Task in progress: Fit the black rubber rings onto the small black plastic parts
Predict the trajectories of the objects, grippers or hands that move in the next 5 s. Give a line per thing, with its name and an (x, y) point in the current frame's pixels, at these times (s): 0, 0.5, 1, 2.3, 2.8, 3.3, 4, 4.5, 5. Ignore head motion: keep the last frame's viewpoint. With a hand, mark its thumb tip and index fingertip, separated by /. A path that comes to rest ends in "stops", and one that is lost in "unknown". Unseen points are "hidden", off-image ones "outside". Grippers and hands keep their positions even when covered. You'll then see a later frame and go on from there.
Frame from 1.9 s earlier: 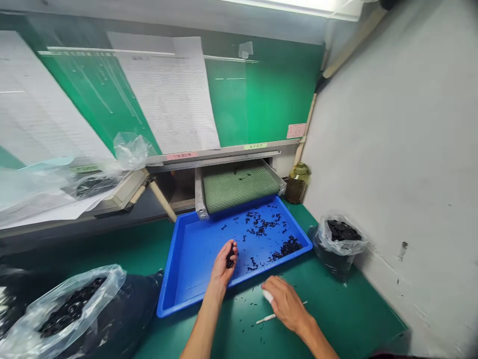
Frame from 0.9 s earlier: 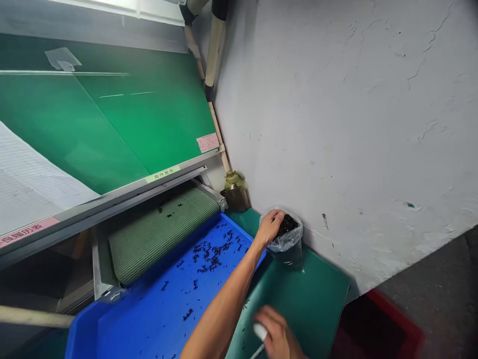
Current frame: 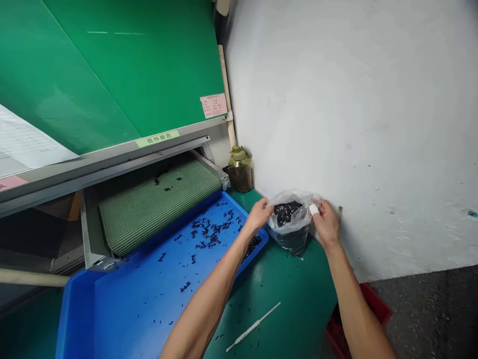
thin metal pick tool: (253, 327) (253, 327) (253, 327) hidden hidden hidden (218, 344) (206, 335) (203, 324)
small black plastic part: hidden hidden hidden hidden (159, 178) (155, 250) outside outside outside
left hand: (273, 207)/(273, 207) (272, 205)/(270, 209) (225, 234)/(226, 232) (143, 201)/(149, 198) (159, 174)/(158, 176) (160, 253)/(158, 243) outside outside outside
right hand: (311, 206)/(312, 199) (305, 216)/(304, 210) (298, 269)/(294, 264) unknown

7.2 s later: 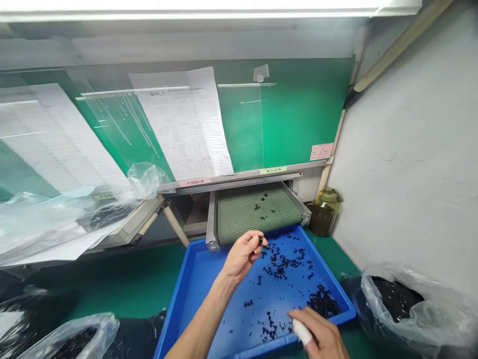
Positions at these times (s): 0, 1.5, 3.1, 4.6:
small black plastic part: (261, 240) (267, 318) hidden hidden
small black plastic part: hidden hidden (285, 276) (280, 313)
left hand: (259, 235)/(262, 236) (265, 313)/(265, 311) (284, 280)/(289, 274) (280, 316)/(280, 311)
right hand: (304, 328)/(288, 314) (281, 337)/(270, 329) outside (291, 322)/(283, 316)

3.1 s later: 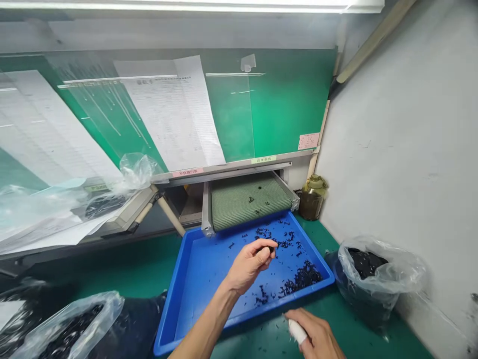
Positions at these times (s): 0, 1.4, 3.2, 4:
small black plastic part: (271, 248) (268, 280) hidden hidden
small black plastic part: hidden hidden (268, 222) (274, 318)
left hand: (270, 250)/(275, 247) (267, 281)/(268, 278) (268, 219)/(268, 220) (272, 315)/(279, 317)
right hand: (304, 337)/(282, 317) (277, 286)/(270, 283) unknown

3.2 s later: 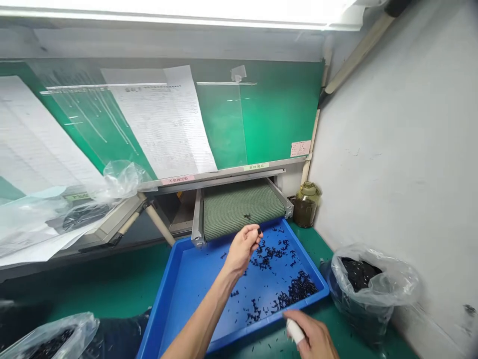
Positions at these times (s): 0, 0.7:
small black plastic part: (259, 231) (261, 343)
left hand: (259, 229)/(260, 229) (258, 340)/(266, 340)

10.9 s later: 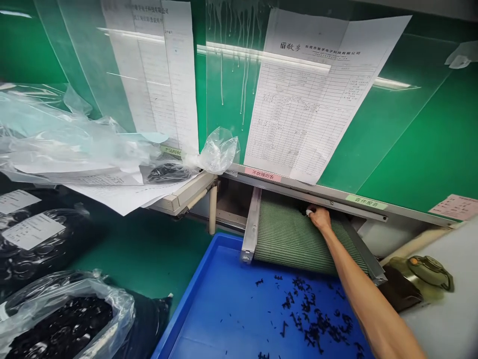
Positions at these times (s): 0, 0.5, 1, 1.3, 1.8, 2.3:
small black plastic part: hidden (320, 253) (279, 357) outside outside outside
right hand: (305, 208)/(307, 209) (320, 256)/(318, 246) (283, 356)/(280, 337) outside outside outside

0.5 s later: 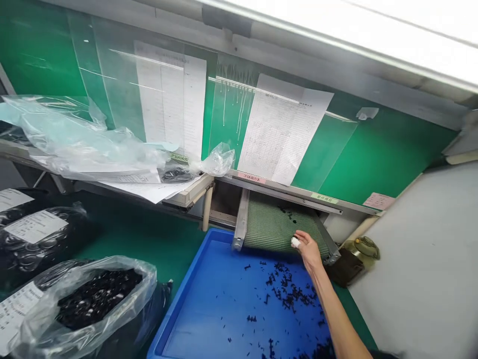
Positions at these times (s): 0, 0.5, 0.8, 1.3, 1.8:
small black plastic part: (294, 237) (263, 309) (270, 319) outside outside
right hand: (294, 239)/(293, 233) (266, 307)/(264, 297) (271, 329)/(264, 319) outside outside

